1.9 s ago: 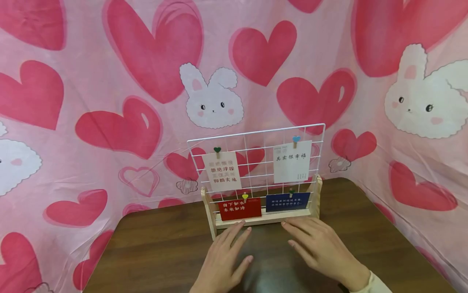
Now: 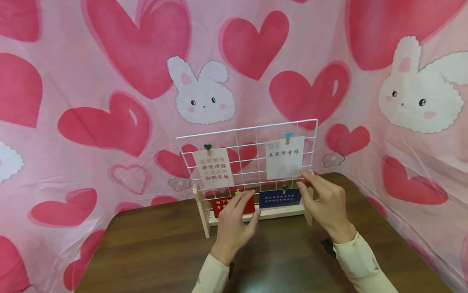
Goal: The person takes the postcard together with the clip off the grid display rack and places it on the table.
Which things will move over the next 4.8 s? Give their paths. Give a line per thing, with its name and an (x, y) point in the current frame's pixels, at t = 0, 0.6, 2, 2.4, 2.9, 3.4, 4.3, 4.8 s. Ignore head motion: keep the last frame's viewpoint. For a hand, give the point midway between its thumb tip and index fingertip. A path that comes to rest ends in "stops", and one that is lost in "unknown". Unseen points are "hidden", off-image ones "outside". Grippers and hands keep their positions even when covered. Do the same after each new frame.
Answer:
left hand: (259, 203) (257, 195) (269, 173) (271, 171) (270, 170) (272, 169) (270, 164) (269, 161)
right hand: (302, 179) (305, 172) (298, 156) (299, 151) (297, 146) (294, 138) (286, 130) (286, 130)

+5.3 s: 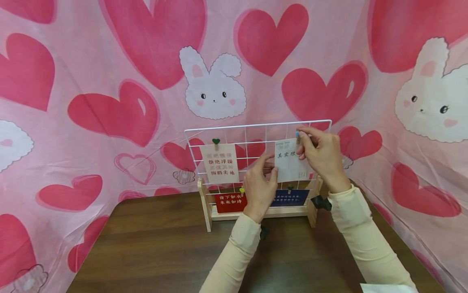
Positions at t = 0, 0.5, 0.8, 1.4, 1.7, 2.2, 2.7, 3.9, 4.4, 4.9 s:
white postcard with black text: (293, 160) (293, 161) (293, 161) (293, 162) (291, 164) (284, 171) (283, 184) (261, 204) (248, 213) (236, 217)
blue heart clip: (298, 136) (297, 137) (297, 137) (302, 135) (307, 142) (314, 154) (318, 163) (319, 179) (319, 186) (323, 190)
left hand: (277, 161) (277, 164) (277, 165) (276, 165) (275, 168) (268, 173) (267, 187) (244, 207) (232, 216) (220, 220)
right hand: (298, 131) (297, 132) (298, 133) (303, 131) (308, 138) (316, 153) (321, 161) (322, 180) (322, 184) (326, 189)

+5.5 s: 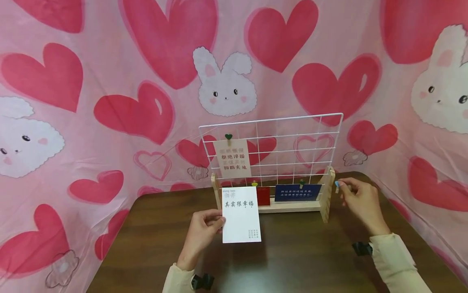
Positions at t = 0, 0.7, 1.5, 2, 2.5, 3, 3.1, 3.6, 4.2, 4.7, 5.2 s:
white postcard with black text: (241, 214) (230, 220) (213, 228) (208, 233) (206, 237) (206, 242) (207, 243) (205, 243) (207, 245) stops
blue heart clip: (337, 186) (334, 192) (335, 200) (332, 205) (332, 210) stops
left hand: (225, 219) (213, 226) (195, 237) (189, 241) (188, 246) (188, 252) (189, 253) (187, 253) (188, 250) (192, 233) (198, 222)
right hand: (341, 184) (340, 189) (339, 200) (337, 205) (335, 209) (335, 211) (336, 212) (336, 213) (336, 212) (342, 191) (345, 177)

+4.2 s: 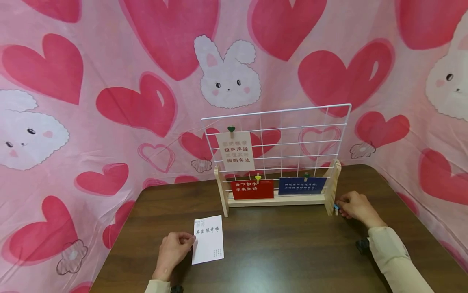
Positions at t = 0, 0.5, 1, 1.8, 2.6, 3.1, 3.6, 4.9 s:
left hand: (192, 242) (196, 225) (202, 215) (214, 194) (221, 174) (223, 168) (223, 165) (224, 161)
right hand: (341, 207) (348, 186) (351, 171) (309, 160) (278, 151) (265, 149) (251, 140) (231, 127)

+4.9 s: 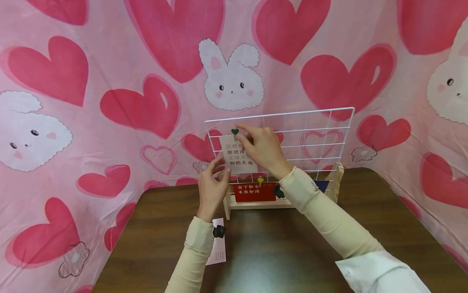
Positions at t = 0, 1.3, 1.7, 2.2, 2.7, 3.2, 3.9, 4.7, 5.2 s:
cream postcard with red text: (238, 155) (238, 155) (238, 156) (237, 160) (238, 164) (236, 170) (238, 179) (240, 204) (238, 214)
green heart clip: (235, 133) (235, 134) (234, 135) (234, 133) (246, 140) (261, 149) (285, 162) (310, 175) (324, 180)
left hand: (227, 163) (227, 163) (227, 163) (226, 167) (226, 172) (224, 178) (225, 187) (226, 213) (224, 222)
right hand: (235, 130) (233, 131) (232, 131) (234, 129) (246, 138) (261, 147) (286, 160) (314, 173) (328, 177)

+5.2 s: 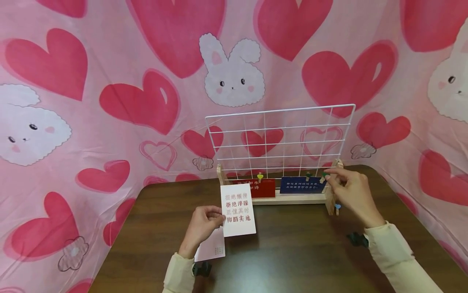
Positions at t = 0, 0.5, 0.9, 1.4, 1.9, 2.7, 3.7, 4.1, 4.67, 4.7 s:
cream postcard with red text: (238, 210) (239, 217) (241, 220) (241, 226) (241, 227) (243, 228) stops
green heart clip: (324, 177) (338, 182) (345, 191) (346, 201) (347, 206) (344, 211) stops
left hand: (224, 218) (226, 224) (229, 229) (230, 233) (229, 234) (230, 233) (231, 237) (231, 238) (230, 226) (230, 225)
right hand: (327, 174) (343, 181) (350, 188) (351, 201) (353, 206) (349, 210) (350, 210) (351, 208) (350, 202) (349, 202)

